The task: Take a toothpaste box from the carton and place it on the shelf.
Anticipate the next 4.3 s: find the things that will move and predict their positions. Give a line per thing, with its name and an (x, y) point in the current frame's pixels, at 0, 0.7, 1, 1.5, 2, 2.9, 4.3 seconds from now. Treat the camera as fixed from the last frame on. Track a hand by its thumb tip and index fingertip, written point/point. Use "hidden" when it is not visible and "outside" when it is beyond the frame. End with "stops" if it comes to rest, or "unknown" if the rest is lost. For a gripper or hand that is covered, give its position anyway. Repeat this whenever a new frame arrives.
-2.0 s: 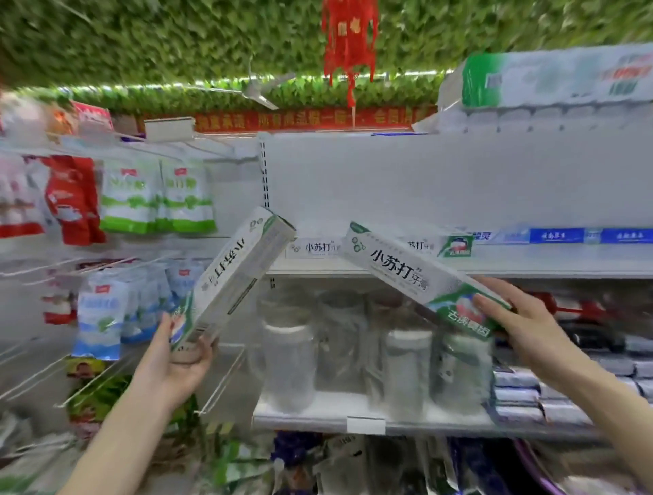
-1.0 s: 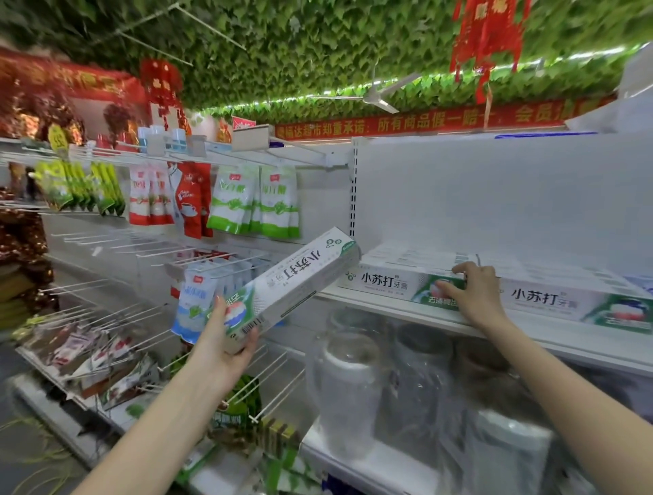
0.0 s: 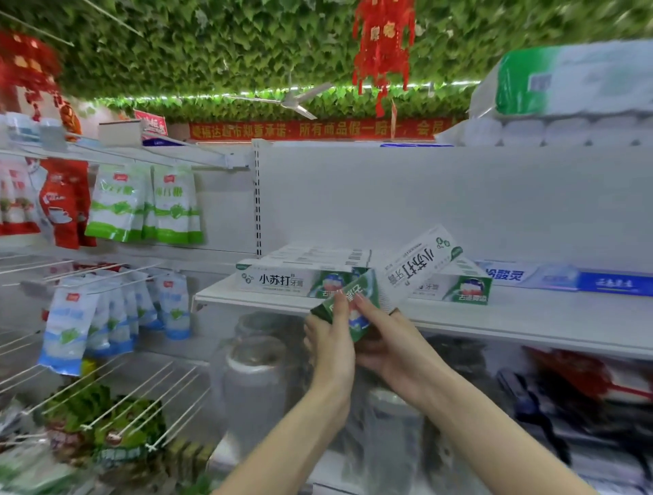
white and green toothpaste box: (393, 281) (460, 301) (422, 294) stops
left hand: (343, 278)/(333, 300) (326, 296)/(347, 304) (327, 292)/(348, 302) (377, 325)/(366, 319) outside/(380, 456) outside outside
right hand: (352, 298)/(342, 293) (504, 302)/(486, 284) (461, 299)/(448, 280) (461, 318)/(462, 287) outside/(409, 456) outside outside

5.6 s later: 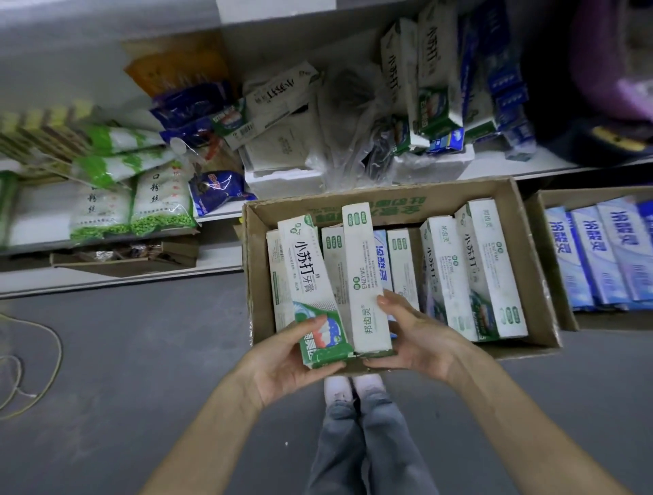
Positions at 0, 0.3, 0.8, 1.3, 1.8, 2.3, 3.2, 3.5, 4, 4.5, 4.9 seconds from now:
white and green toothpaste box with loose flap: (312, 291) (326, 281) hidden hidden hidden hidden hidden hidden hidden hidden hidden
white and green toothpaste box: (365, 278) (385, 276) hidden hidden hidden hidden hidden hidden hidden hidden hidden
left hand: (332, 329)/(335, 325) (350, 352)/(347, 322) unknown
right hand: (374, 301)/(369, 296) (401, 324)/(390, 285) unknown

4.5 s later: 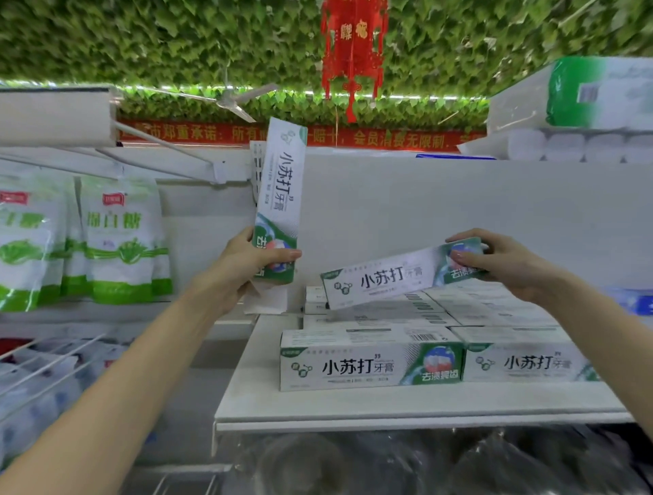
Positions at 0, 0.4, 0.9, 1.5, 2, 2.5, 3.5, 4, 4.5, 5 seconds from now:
white and green toothpaste box with loose flap: (279, 202) (273, 228) (269, 231) (409, 286) outside outside outside outside outside outside
white and green toothpaste box: (402, 274) (359, 268) (357, 278) stops
left hand: (303, 255)/(286, 235) (292, 278)/(283, 264) (302, 282)/(284, 266) (475, 331)/(451, 322) outside outside outside outside outside outside
right hand: (451, 259)/(447, 249) (395, 263)/(404, 244) (399, 266)/(414, 246) (471, 382)/(445, 368) outside outside outside outside outside outside

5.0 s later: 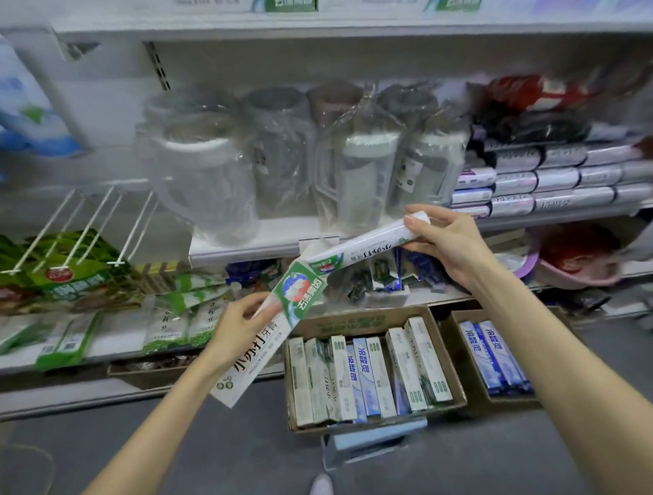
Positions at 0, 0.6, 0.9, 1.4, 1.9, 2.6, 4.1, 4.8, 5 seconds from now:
white and green toothpaste box with loose flap: (268, 333) (298, 287) (297, 293) (306, 293) (323, 276) (432, 182) outside outside outside
left hand: (279, 303)/(285, 297) (310, 247)/(319, 264) (312, 251)/(320, 266) (326, 253)/(333, 271) (353, 233)/(354, 262) (435, 46)/(431, 19) outside outside outside
right hand: (404, 220)/(403, 210) (350, 189)/(339, 187) (386, 176)/(373, 163) (360, 208)/(343, 197) (378, 202)/(370, 174) outside/(427, 43) outside outside outside

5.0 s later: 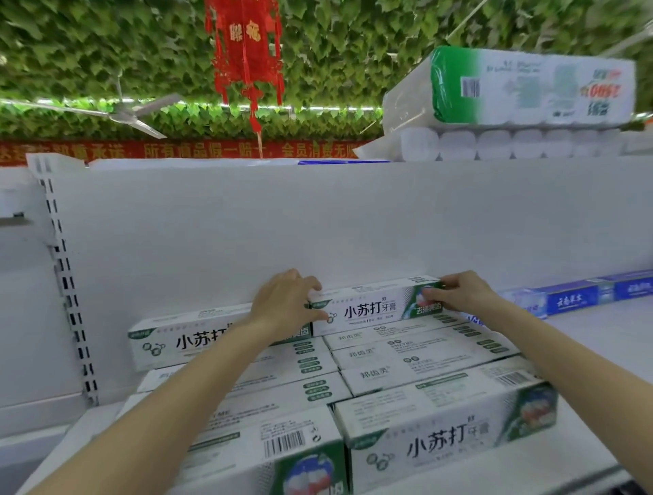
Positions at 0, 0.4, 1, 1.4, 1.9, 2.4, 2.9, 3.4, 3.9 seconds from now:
left hand: (332, 312)/(319, 284) (381, 311)/(358, 275) outside outside unknown
right hand: (419, 293)/(428, 299) (446, 319)/(440, 276) outside outside unknown

